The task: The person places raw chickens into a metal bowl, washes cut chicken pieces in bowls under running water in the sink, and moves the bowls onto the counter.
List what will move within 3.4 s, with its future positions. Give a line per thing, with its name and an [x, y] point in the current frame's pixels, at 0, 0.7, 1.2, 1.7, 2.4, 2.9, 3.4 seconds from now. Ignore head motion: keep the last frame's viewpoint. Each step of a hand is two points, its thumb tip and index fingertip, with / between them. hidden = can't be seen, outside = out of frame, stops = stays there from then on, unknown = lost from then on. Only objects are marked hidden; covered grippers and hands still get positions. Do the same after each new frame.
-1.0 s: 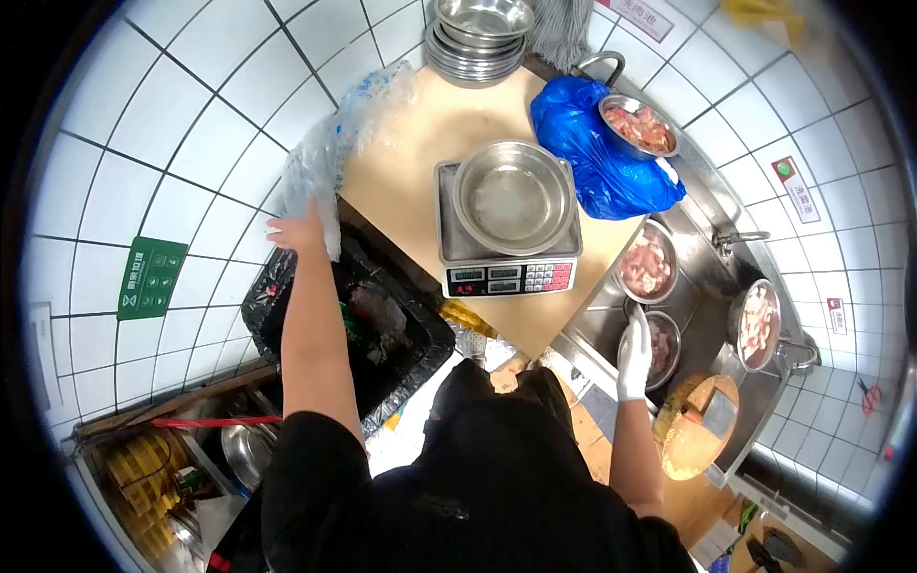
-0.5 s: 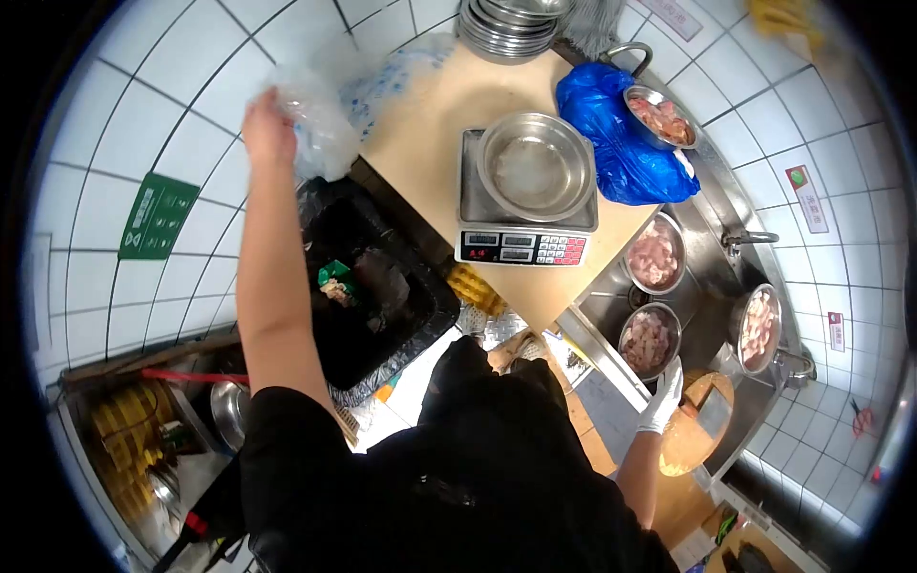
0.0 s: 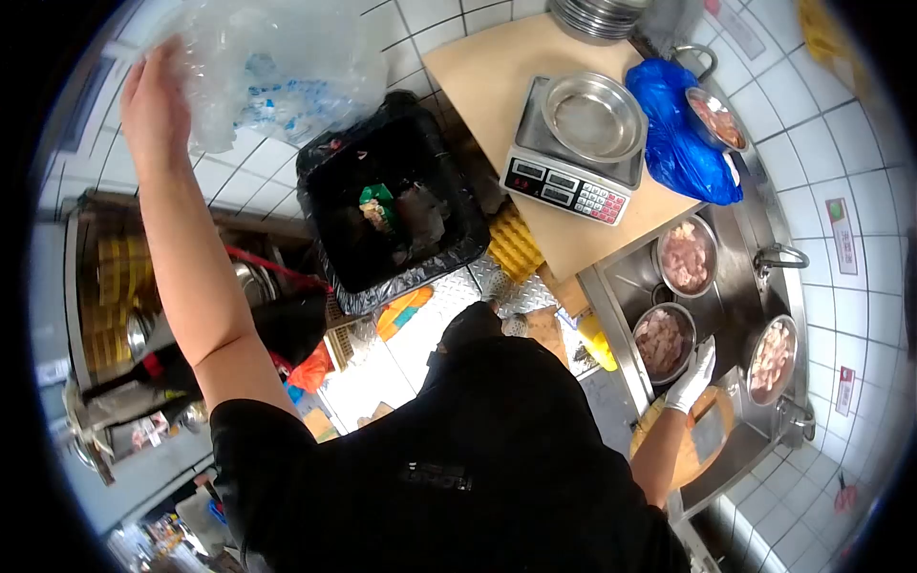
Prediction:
clear plastic bag with blue print: [275, 74] [373, 234] [373, 234] [373, 234] hidden hidden hidden
left hand: [170, 44]/[177, 36] [370, 322]/[349, 301] [440, 494]/[435, 482] [347, 525]/[332, 518] [412, 531]/[414, 530] [324, 539]/[328, 539] [324, 550]/[327, 549]
right hand: [711, 349]/[711, 338] [659, 330]/[664, 310] [516, 327]/[520, 302] [336, 415]/[335, 399] [330, 409]/[339, 397] [234, 480]/[239, 475] [223, 437]/[225, 429]

